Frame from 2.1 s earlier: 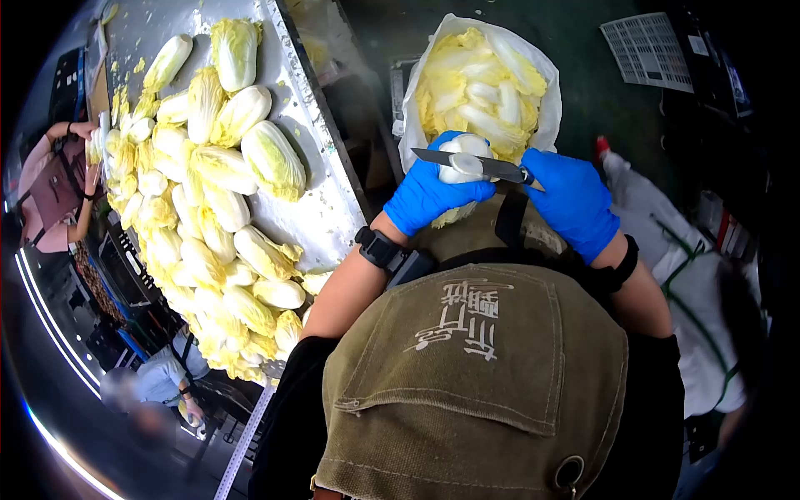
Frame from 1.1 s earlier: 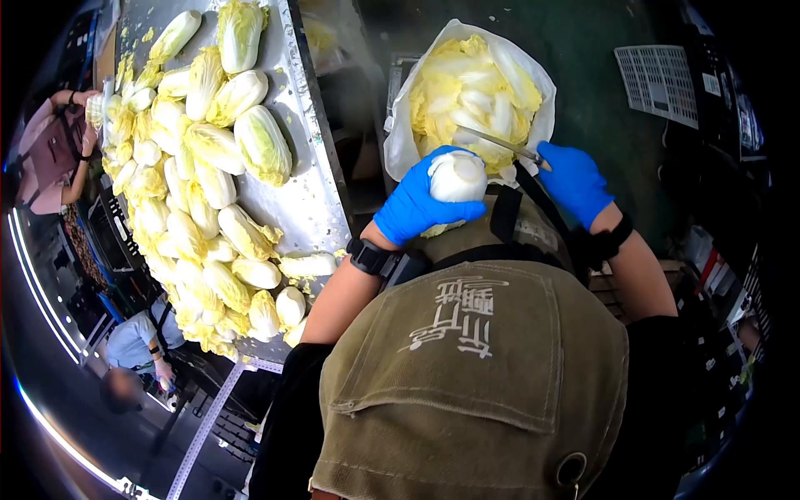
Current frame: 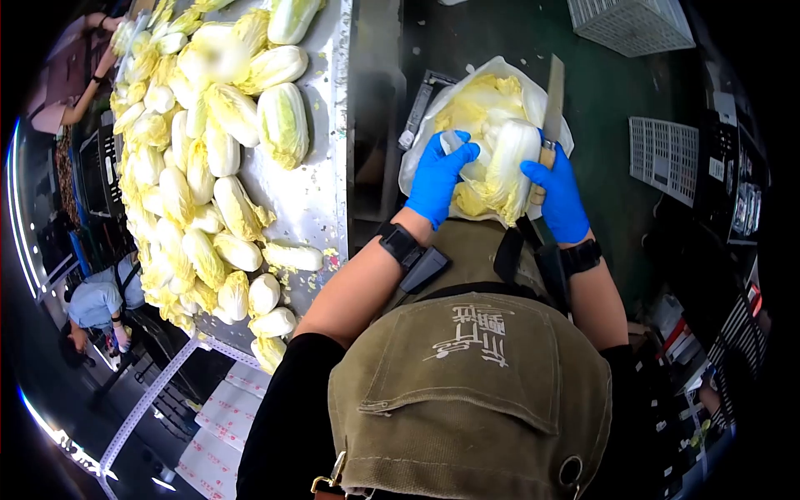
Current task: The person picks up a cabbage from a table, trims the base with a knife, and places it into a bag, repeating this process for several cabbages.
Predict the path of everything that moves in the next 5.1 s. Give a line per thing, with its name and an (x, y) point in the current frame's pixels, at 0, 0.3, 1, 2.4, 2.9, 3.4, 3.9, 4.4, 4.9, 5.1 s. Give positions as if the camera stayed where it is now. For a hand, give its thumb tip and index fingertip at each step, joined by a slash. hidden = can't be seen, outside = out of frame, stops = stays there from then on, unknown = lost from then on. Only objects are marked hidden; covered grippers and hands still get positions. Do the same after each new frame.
knife with wooden handle: (552, 122) (540, 122) (509, 123) (471, 103) (497, 113) (483, 136) (505, 118) (484, 123) (510, 133) (524, 126)
pale napa cabbage: (510, 165) (549, 146) (469, 172) (438, 182) (419, 189) (449, 174) (448, 182) (451, 180) (424, 173) (424, 188)
left hand: (474, 149)/(466, 135) (460, 142)/(459, 133) (465, 171)/(473, 134) (409, 179)/(417, 141) (433, 227)/(444, 171) (432, 171)/(441, 142) (443, 179)/(452, 143) (451, 175)/(452, 143) (441, 178)/(433, 148) (444, 197)/(436, 160)
right hand: (524, 163)/(528, 133) (567, 148)/(562, 137) (496, 153)/(493, 139) (464, 175)/(461, 146) (480, 192)/(479, 160) (460, 185)/(483, 156) (466, 185)/(481, 154) (457, 193)/(472, 159) (495, 194)/(493, 163) (512, 175)/(521, 149)

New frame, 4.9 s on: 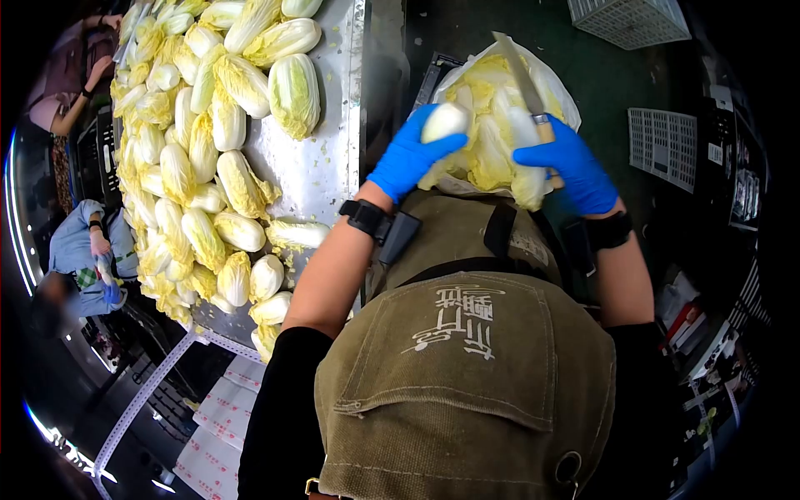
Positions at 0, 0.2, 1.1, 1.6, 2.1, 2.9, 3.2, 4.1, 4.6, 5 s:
knife with wooden handle: (529, 92) (538, 93) (497, 73) (532, 101) (493, 134) (543, 85) (551, 93) (522, 33) (526, 61) (547, 82)
pale napa cabbage: (442, 135) (445, 146) (466, 141) (421, 150) (450, 151) (465, 145) (442, 124) (469, 109) (484, 134) (446, 128)
left hand: (461, 139)/(451, 112) (466, 153)/(455, 121) (448, 116)/(471, 98) (435, 140)/(443, 117) (474, 170)/(473, 129) (431, 97)/(467, 96) (420, 91)/(456, 81) (479, 99)/(479, 57) (502, 136)/(501, 99) (449, 90)/(470, 85)
right hand: (518, 149)/(512, 124) (529, 139)/(535, 116) (478, 143)/(491, 108) (537, 138)/(538, 119) (517, 160)/(527, 144) (540, 121)/(547, 124) (540, 133)/(549, 144) (479, 122)/(502, 81) (500, 144)/(514, 118) (536, 123)/(545, 114)

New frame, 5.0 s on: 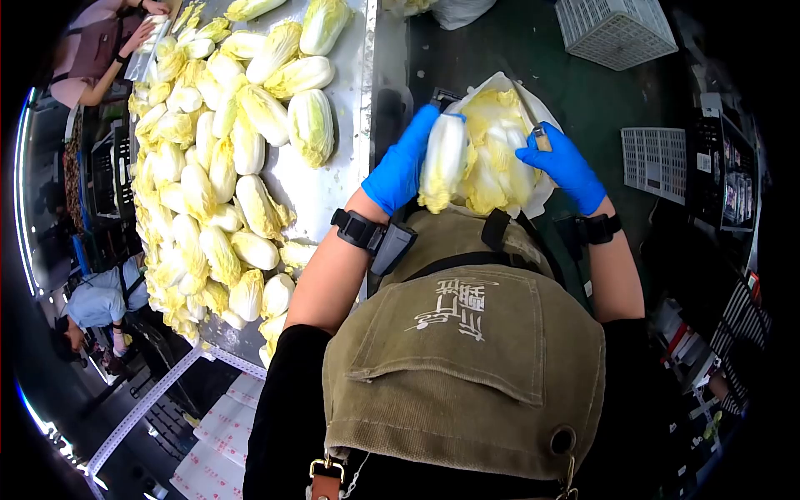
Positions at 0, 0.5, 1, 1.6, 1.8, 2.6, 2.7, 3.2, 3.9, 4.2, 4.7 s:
knife with wooden handle: (530, 115) (514, 97) (534, 106) (489, 162) (489, 169) (494, 164) (496, 165) (517, 146) (527, 157) hidden hidden
pale napa cabbage: (442, 160) (478, 138) (450, 168) (464, 169) (466, 172) (468, 162) (468, 160) (377, 82) (148, 54) hidden hidden
pale napa cabbage: (254, 6) (254, 6) (254, 6) (254, 6) (254, 6) (254, 6) (254, 6) (254, 6) (254, 6) (255, 2) outside
left hand: (445, 129)/(463, 123) (491, 137)/(482, 112) (463, 148)/(471, 145) (484, 162)/(489, 153) (489, 174)/(491, 158) (491, 179)/(481, 142) (493, 180)/(482, 143) (329, 63)/(373, 47) (162, 52)/(169, 47) (267, 12)/outside outside
right hand: (521, 152)/(529, 144) (484, 158)/(507, 134) (531, 162)/(534, 147) (521, 184)/(529, 173) (524, 186)/(527, 174) (532, 188)/(535, 176) (532, 187)/(535, 176) (527, 177)/(537, 167) (523, 185)/(537, 184) (527, 188)/(543, 186) (533, 171)/(543, 168)

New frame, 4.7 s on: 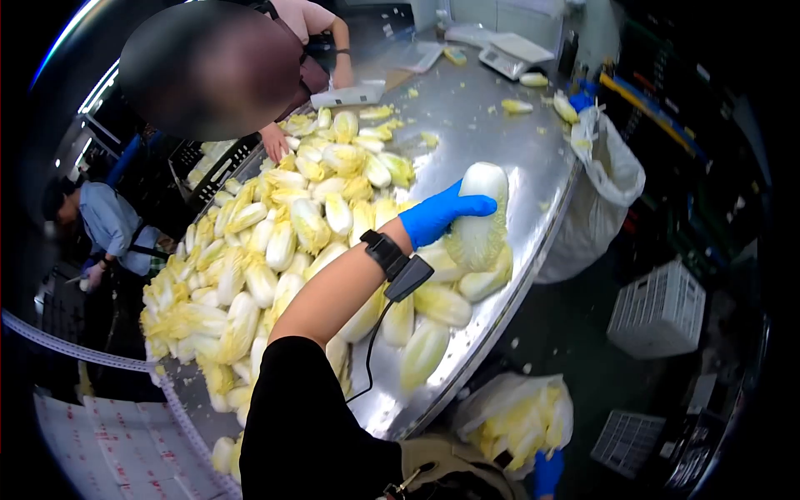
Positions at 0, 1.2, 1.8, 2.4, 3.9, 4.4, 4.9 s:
knife with wooden handle: hidden (527, 473) (533, 468) (562, 430) (568, 427) (582, 438) (578, 437)
pale napa cabbage: (480, 215) (515, 466) (514, 479) (516, 453) (514, 438) (542, 447) (539, 452)
left hand: (490, 209)/(494, 193) (523, 482)/(531, 460) (515, 499)/(527, 465) (532, 442)/(531, 435) (522, 439)/(524, 423) (518, 431)/(507, 414) (543, 459)/(549, 434)
right hand: (538, 454)/(546, 454) (539, 487)/(544, 485) (541, 485)/(544, 483) (533, 451)/(541, 441) (543, 442)/(555, 432) (548, 450)/(556, 437) (551, 453)/(557, 442)

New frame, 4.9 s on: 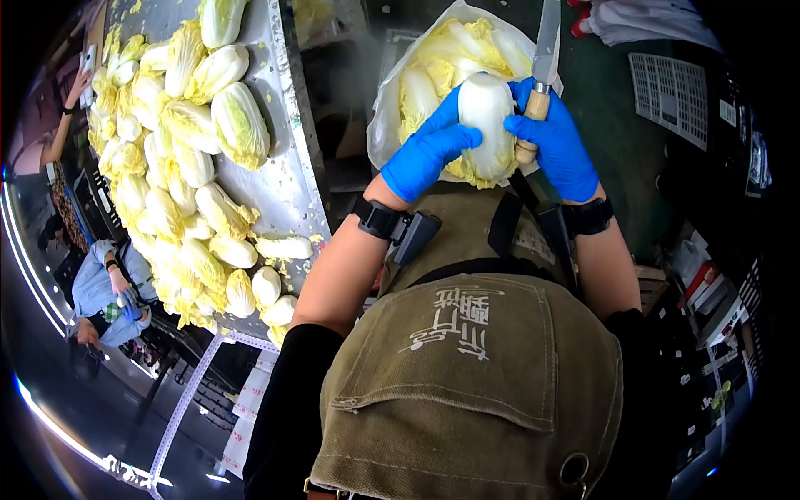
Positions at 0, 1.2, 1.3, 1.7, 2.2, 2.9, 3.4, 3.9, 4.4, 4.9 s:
knife with wooden handle: (544, 69) (521, 69) (507, 73) (492, 68) (501, 90) (499, 93) (505, 73) (496, 68) (505, 62) (482, 84)
pale napa cabbage: (486, 125) (433, 138) (431, 143) (425, 141) (424, 153) (396, 142) (429, 135) (432, 130) (406, 147) (413, 162)
left hand: (483, 137)/(481, 86) (459, 141)/(439, 96) (450, 143)/(433, 109) (414, 135)/(417, 95) (437, 175)/(414, 112) (361, 118)/(389, 97) (430, 145)/(417, 93) (428, 135)/(412, 87) (408, 142)/(413, 103) (390, 173)/(427, 114)
right hand: (508, 118)/(512, 93) (485, 144)/(499, 114) (496, 140)/(506, 108) (455, 138)/(474, 105) (446, 171)/(459, 135) (475, 120)/(495, 101) (450, 148)/(460, 103) (441, 147)/(462, 105) (466, 141)/(483, 106) (440, 171)/(455, 127)

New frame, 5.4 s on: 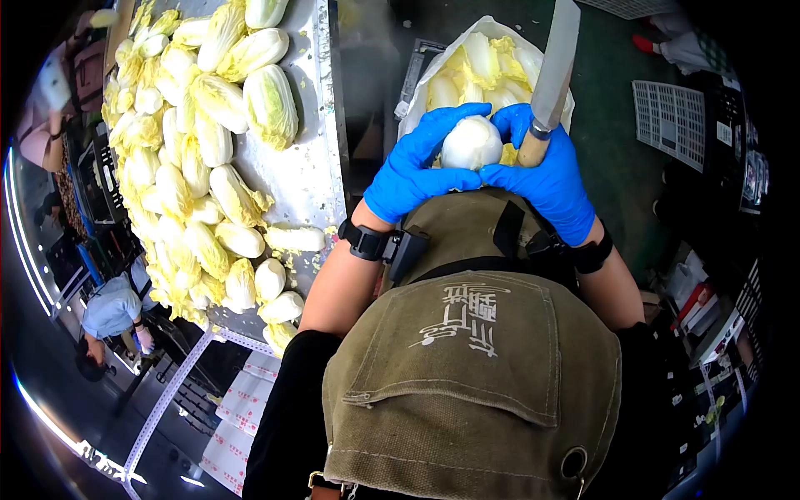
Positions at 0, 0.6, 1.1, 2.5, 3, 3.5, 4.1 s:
knife with wooden handle: (550, 87) (524, 84) (528, 73) (494, 55) (518, 67) (476, 58) (509, 76)
pale napa cabbage: (472, 146) (434, 145) (458, 137) (287, 163) (104, 83) hidden hidden
pale napa cabbage: (221, 101) (221, 101) (221, 101) (221, 101) (221, 101) (227, 104) (188, 129)
left hand: (482, 185)/(479, 112) (424, 139)/(443, 104) (469, 162)/(464, 103) (234, 133)/(307, 98) (105, 123)/(108, 115) (206, 114)/(211, 82) (166, 140)/(170, 108)
right hand: (480, 174)/(494, 127) (505, 133)/(518, 106) (474, 151)/(490, 113) (487, 99)/(496, 95) (504, 110)/(516, 110) (470, 104)/(485, 107) (493, 118)/(504, 119)

